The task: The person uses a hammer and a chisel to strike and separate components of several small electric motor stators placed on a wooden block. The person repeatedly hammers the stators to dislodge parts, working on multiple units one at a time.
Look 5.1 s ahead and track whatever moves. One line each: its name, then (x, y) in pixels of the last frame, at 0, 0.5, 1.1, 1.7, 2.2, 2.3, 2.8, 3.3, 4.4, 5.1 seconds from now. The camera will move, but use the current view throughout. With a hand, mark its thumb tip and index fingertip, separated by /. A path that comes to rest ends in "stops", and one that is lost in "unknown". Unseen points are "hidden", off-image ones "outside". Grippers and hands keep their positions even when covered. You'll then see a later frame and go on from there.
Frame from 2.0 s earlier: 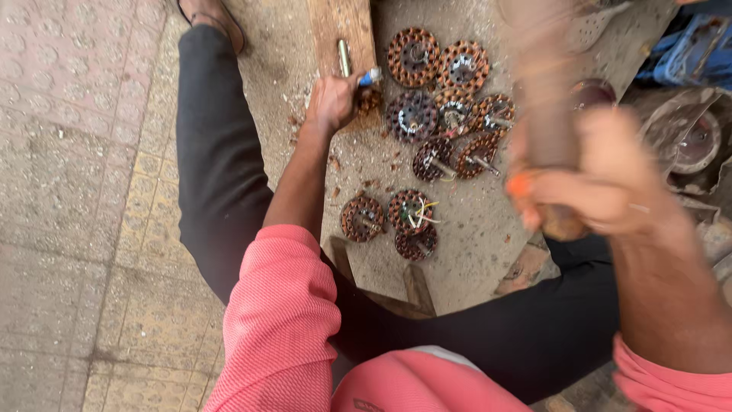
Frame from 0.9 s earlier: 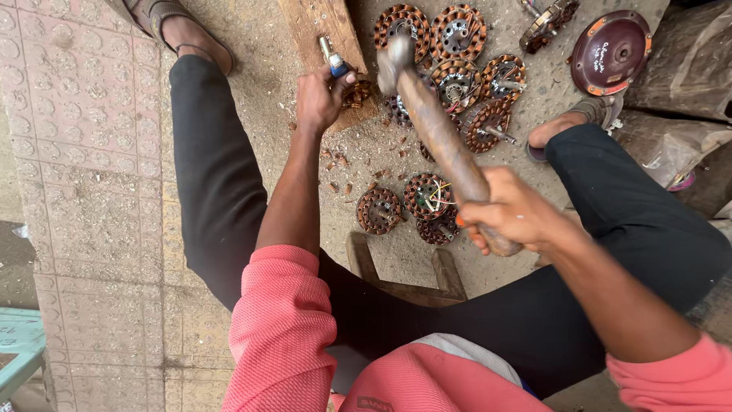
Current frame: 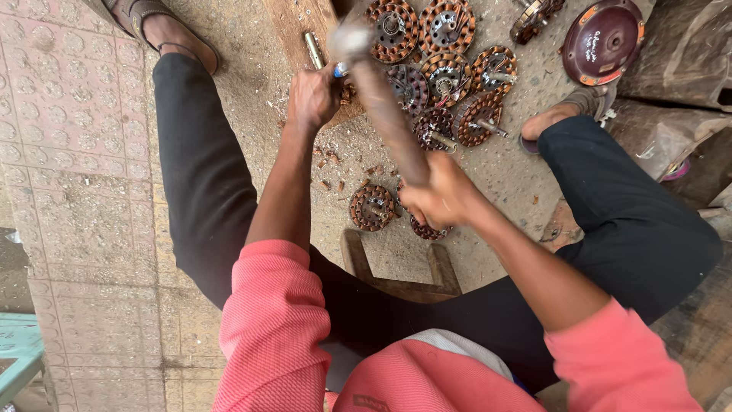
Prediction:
wooden-handled hammer: (387, 114) (396, 112) (394, 132) (422, 184) (412, 184) (411, 186) (412, 183) (411, 185) (389, 107) (428, 157)
blue-handled chisel: (337, 74) (341, 71) (339, 94) (305, 55) (328, 63) (317, 65) (320, 51) (334, 63) (333, 68) (337, 64)
left hand: (342, 76)/(335, 77) (335, 79)/(339, 66) (325, 73)/(336, 71) (325, 53)/(329, 50) (322, 73)/(322, 71) (314, 75)/(314, 72) (335, 52)/(328, 54) (329, 62)/(335, 60) (331, 78)/(337, 74) (343, 68)/(331, 53)
right hand: (395, 191)/(399, 185) (399, 189)/(406, 188) (408, 172)/(417, 159) (431, 225)/(436, 224) (419, 226)/(421, 221) (419, 225)/(422, 221) (417, 218)/(421, 222) (416, 222)/(420, 223) (393, 185)/(393, 168) (439, 207)/(444, 206)

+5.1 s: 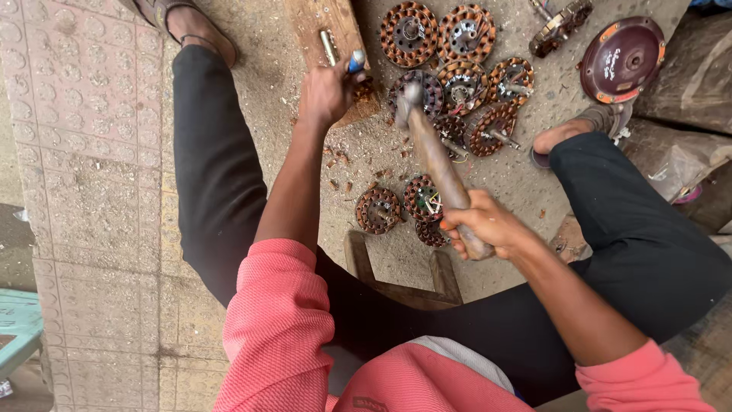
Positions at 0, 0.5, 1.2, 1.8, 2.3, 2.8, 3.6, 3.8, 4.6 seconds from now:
wooden-handled hammer: (439, 168) (418, 140) (446, 207) (402, 227) (390, 222) (380, 224) (420, 195) (468, 147) (478, 146)
blue-handled chisel: (353, 69) (352, 93) (324, 39) (330, 62) (381, 46) (458, 47) (308, 171) (356, 201) (347, 177)
orange-wound stator with long shaft: (352, 92) (352, 92) (346, 85) (336, 92) (402, 91) (463, 77) hidden hidden (496, 58)
dark copper-wound stator with shaft: (377, 211) (377, 211) (377, 211) (377, 211) (377, 211) (377, 211) (377, 211) (377, 200) (355, 175)
left hand: (359, 74)/(348, 58) (349, 78)/(357, 69) (336, 38)/(341, 36) (323, 85)/(321, 65) (382, 81)/(373, 70) (451, 59)/(450, 58) (334, 177)/(312, 180) (365, 200)/(346, 193) (344, 176)/(327, 184)
right hand: (447, 219)/(452, 218) (423, 197)/(427, 187) (448, 247)/(452, 249) (414, 267)/(422, 264) (404, 262)/(413, 262) (394, 267)/(398, 264) (404, 218)/(404, 230) (446, 180)/(445, 185) (462, 167)/(461, 173)

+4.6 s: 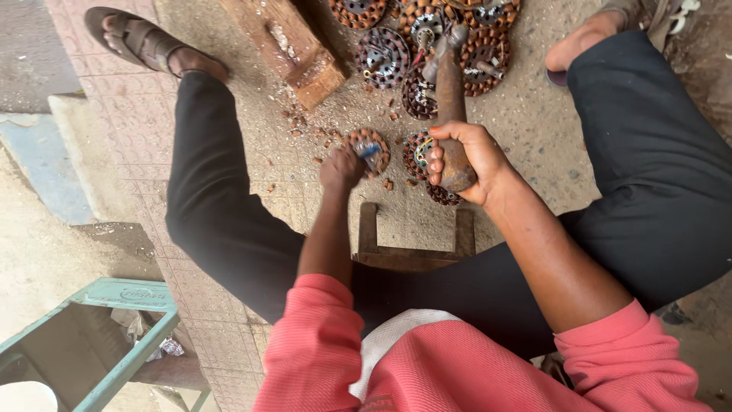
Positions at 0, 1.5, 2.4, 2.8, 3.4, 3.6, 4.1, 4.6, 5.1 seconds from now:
wooden-handled hammer: (451, 103) (386, 198) (341, 122) (412, 166) (394, 184) (408, 175) (403, 179) (407, 173) (412, 171)
blue-handled chisel: (365, 153) (256, 51) (222, 15) (268, 40) (308, 49) (292, 45) (303, 55) (316, 57) (293, 36)
dark copper-wound stator with shaft: (366, 152) (313, 78) (334, 63) (334, 63) (334, 63) (334, 63) (335, 70) (340, 69) (327, 66)
left hand: (360, 154)/(348, 165) (268, 54)/(265, 50) (227, 9)/(219, 8) (266, 39)/(259, 26) (307, 46)/(312, 32) (305, 58)/(308, 63) (304, 70)/(296, 69) (307, 75)/(307, 77) (306, 41)/(310, 33)
right hand: (435, 131)/(438, 137) (406, 225)/(418, 207) (349, 155)/(358, 155) (413, 198)/(420, 187) (397, 214)/(408, 202) (405, 205)/(419, 196) (401, 209)/(412, 200) (404, 202)/(412, 197) (409, 200)/(417, 195)

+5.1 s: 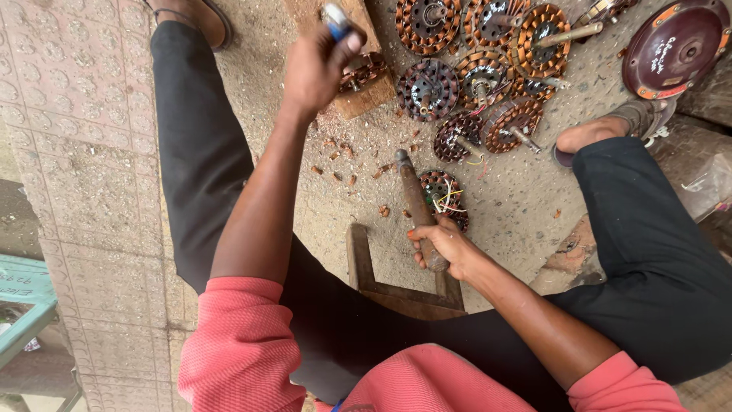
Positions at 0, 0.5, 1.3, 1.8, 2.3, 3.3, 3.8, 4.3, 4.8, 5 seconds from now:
wooden-handled hammer: (419, 206) (420, 209) (423, 207) (423, 206) (434, 173) (453, 199) (445, 216) (455, 111) (714, 205) (454, 149)
blue-handled chisel: (341, 32) (338, 39) (362, 49) (354, 50) (355, 67) (358, 45) (352, 36) (357, 52) (392, 40) (364, 50)
left hand: (357, 45)/(360, 35) (340, 30)/(348, 23) (369, 53)/(371, 44) (364, 58)/(363, 52) (365, 63)/(368, 51) (361, 62)/(365, 43) (357, 47)/(355, 50) (360, 57)/(361, 40) (376, 74)/(366, 58) (365, 55)/(359, 31)
right hand: (411, 235)/(418, 230) (413, 234)/(420, 229) (416, 231)/(425, 226) (417, 232)/(424, 226) (446, 239)/(439, 201) (464, 263)/(465, 255) (448, 258)/(454, 243) (443, 249)/(449, 204) (429, 251)/(437, 217) (451, 211)/(456, 198)

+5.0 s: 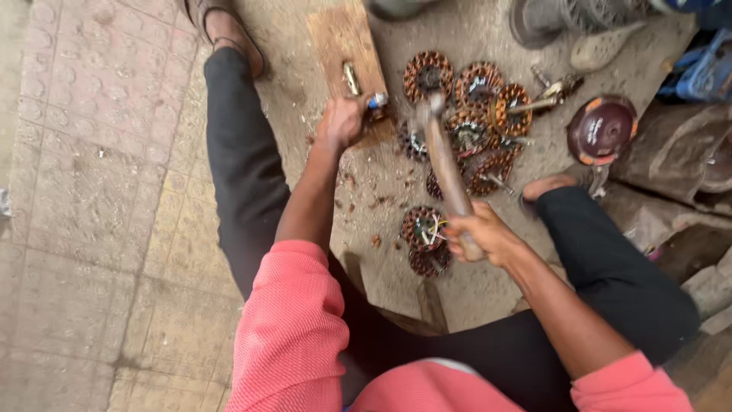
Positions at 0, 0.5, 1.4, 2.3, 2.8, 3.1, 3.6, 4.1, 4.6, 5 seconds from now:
wooden-handled hammer: (447, 172) (439, 225) (435, 224) (444, 190) (427, 192) (439, 230) (422, 221) (428, 219) (431, 214) (453, 163)
blue-handled chisel: (371, 104) (366, 101) (346, 81) (372, 110) (357, 94) (360, 88) (345, 88) (358, 99) (361, 105) (365, 117)
left hand: (371, 107)/(368, 91) (366, 107)/(365, 93) (362, 82)/(356, 83) (378, 115)/(373, 107) (361, 104)/(359, 98) (368, 99)/(362, 86) (361, 78)/(354, 91) (374, 101)/(367, 105) (376, 107)/(373, 105) (369, 119)/(363, 117)
right hand: (446, 222)/(449, 212) (440, 252)/(443, 254) (436, 252)/(438, 250) (455, 240)/(461, 234) (441, 250)/(445, 243) (436, 264)/(439, 267) (423, 259)/(426, 261) (427, 251)/(430, 255) (429, 249)/(434, 253) (460, 242)/(462, 236)

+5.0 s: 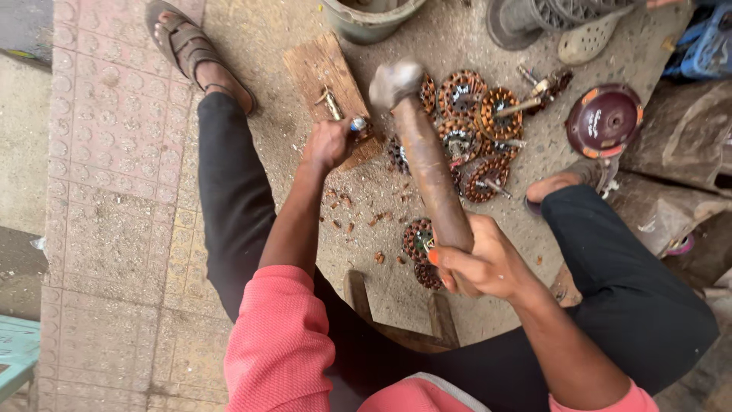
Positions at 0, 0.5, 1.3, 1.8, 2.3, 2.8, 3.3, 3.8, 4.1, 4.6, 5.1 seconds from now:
wooden-handled hammer: (430, 172) (520, 106) (423, 166) (444, 136) (436, 159) (441, 126) (420, 165) (404, 175) (451, 246) (418, 246) (425, 241)
blue-handled chisel: (355, 127) (365, 123) (357, 119) (359, 123) (353, 117) (357, 125) (346, 115) (339, 108) (329, 111) (334, 90) (334, 120)
left hand: (358, 129)/(353, 128) (364, 125)/(357, 126) (362, 128)/(353, 121) (364, 129)/(357, 114) (363, 121)/(352, 123) (356, 129)/(356, 116) (343, 121)/(339, 115) (345, 106)/(348, 102) (344, 131)/(325, 114) (343, 101)/(337, 104) (335, 126)/(326, 127)
right hand: (441, 253)/(444, 246) (465, 227)/(467, 204) (454, 244)/(453, 236) (447, 227)/(446, 220) (421, 201)/(423, 201) (437, 204)/(439, 201) (433, 229)/(432, 224) (428, 231)/(431, 232) (451, 277)/(456, 281) (428, 286)/(434, 290) (433, 274)/(438, 273)

